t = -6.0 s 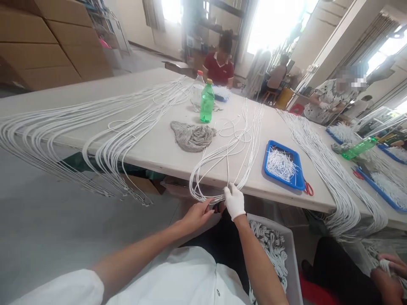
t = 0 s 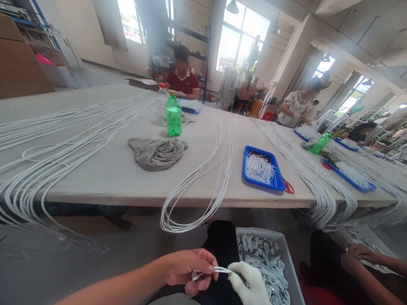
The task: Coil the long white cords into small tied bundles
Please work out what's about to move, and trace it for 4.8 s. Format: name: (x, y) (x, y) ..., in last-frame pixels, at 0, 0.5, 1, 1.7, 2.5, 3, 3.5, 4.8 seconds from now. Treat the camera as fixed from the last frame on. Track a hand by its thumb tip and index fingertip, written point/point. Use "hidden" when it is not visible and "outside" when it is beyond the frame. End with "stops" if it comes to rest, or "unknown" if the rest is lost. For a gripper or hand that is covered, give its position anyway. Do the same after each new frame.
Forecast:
long white cord: (220, 270) (217, 265) (214, 260) (222, 259) (237, 234) (234, 265) (226, 231) (229, 230)
looped bunch of white cords: (205, 176) (205, 176) (204, 165) (206, 172) stops
left hand: (215, 272)/(217, 280) (207, 190)/(207, 182) (194, 155)/(195, 154) (223, 279)/(219, 282) (221, 241)/(219, 257) (230, 275)/(242, 295) (223, 222)/(237, 227) (237, 243)/(246, 247)

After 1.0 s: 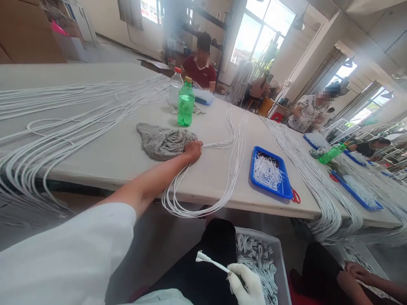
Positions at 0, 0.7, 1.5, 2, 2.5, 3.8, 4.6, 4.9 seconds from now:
long white cord: (215, 263) (227, 268) (244, 242) (241, 278) (231, 236) (235, 235) (228, 211) (228, 218)
looped bunch of white cords: (213, 161) (215, 169) stops
left hand: (203, 149)/(203, 148) (229, 293)/(222, 294) (232, 252)/(229, 270) (239, 293)/outside (233, 229)/(250, 238) (245, 254)/(253, 259) (241, 230)/(244, 230) (231, 219)/(237, 228)
right hand: (230, 271)/(228, 276) (239, 270)/(233, 268) (260, 254)/(252, 249) (274, 272)/(269, 265) (273, 258)/(267, 251) (247, 283)/(243, 288) (246, 281)/(238, 275) (261, 264)/(254, 256)

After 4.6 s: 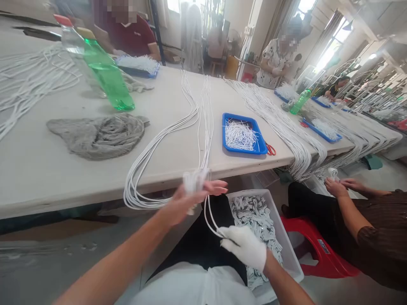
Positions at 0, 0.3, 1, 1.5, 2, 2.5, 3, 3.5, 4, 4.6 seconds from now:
long white cord: (197, 185) (199, 191) (211, 199) (215, 212) (213, 215) (216, 218) (210, 222) (208, 231) stops
left hand: (207, 197)/(212, 195) (193, 191)/(201, 197) (223, 212)/(227, 211) (225, 225)/(222, 237) (218, 215)/(224, 226) (221, 230)/(219, 237) (212, 243)/(205, 250) (200, 263)/(194, 266) (199, 251)/(194, 259) (213, 239)/(221, 234)
right hand: (231, 232)/(225, 230) (244, 214)/(238, 211) (226, 230)/(227, 232) (229, 219)/(227, 198) (224, 216)/(216, 198) (218, 224)/(210, 199) (217, 214)/(211, 200) (213, 224)/(208, 211) (216, 223)/(209, 212) (211, 221)/(203, 210)

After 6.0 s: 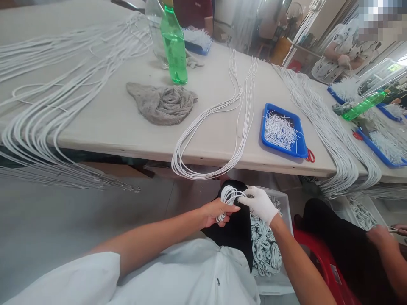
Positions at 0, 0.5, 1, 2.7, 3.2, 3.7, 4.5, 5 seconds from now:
long white cord: (228, 199) (230, 201) (231, 209) (229, 225) (227, 222) (226, 221) (228, 211) (221, 203)
left hand: (241, 210)/(233, 209) (239, 221)/(235, 215) (239, 228)/(238, 221) (236, 223)/(235, 223) (232, 216)/(231, 222) (238, 226)/(235, 225) (239, 213)/(233, 217) (232, 208)/(227, 208)
right hand: (239, 198)/(242, 202) (236, 198)/(237, 192) (237, 202)/(233, 192) (240, 205)/(232, 207) (239, 201)/(232, 207) (234, 200)/(234, 212) (241, 199)/(239, 198) (218, 221)/(219, 220)

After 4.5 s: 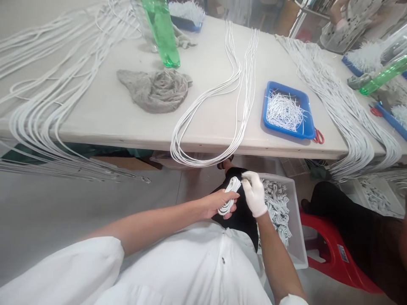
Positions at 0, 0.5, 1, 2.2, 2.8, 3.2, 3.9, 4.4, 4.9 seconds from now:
long white cord: (230, 195) (224, 188) (225, 188) (228, 194) (227, 200) (230, 200) (230, 192) stops
left hand: (241, 197)/(235, 201) (234, 193)/(230, 192) (237, 193)/(230, 194) (230, 208)/(227, 205) (230, 216)/(225, 208) (233, 215)/(230, 213) (235, 206)/(229, 206) (229, 206)/(229, 200) (225, 203)/(225, 197)
right hand: (243, 183)/(241, 182) (221, 205)/(222, 204) (224, 205)/(224, 208) (235, 190)/(231, 182) (233, 193)/(227, 194) (237, 190)/(235, 197) (236, 190)/(238, 180) (234, 194)/(231, 189) (234, 187)/(233, 186)

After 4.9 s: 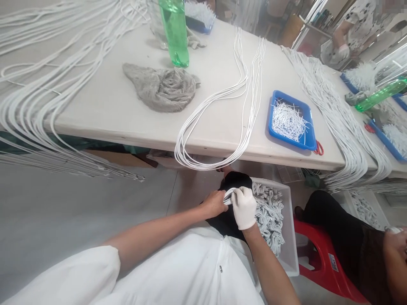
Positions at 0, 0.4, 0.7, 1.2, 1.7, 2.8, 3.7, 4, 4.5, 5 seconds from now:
long white cord: (229, 197) (226, 195) (226, 191) (228, 197) (228, 198) (230, 190) (218, 177) (231, 164) (243, 185) (247, 192)
white twist tie: hidden hidden hidden hidden hidden hidden (287, 145) (258, 176) (251, 205) (253, 201)
left hand: (225, 208)/(225, 202) (224, 207)/(224, 202) (224, 203)/(223, 200) (228, 208)/(226, 205) (229, 211)/(226, 208) (234, 203)/(228, 198) (231, 182)/(218, 188) (242, 174)/(239, 178) (241, 193)/(236, 192) (258, 203)/(250, 203)
right hand: (235, 192)/(234, 192) (232, 190)/(230, 191) (232, 189)/(232, 189) (237, 192)/(232, 187) (234, 198)/(231, 187) (268, 153)/(265, 155) (295, 156)/(292, 165) (273, 195)/(277, 208) (259, 210)/(262, 224) (255, 195)/(257, 206)

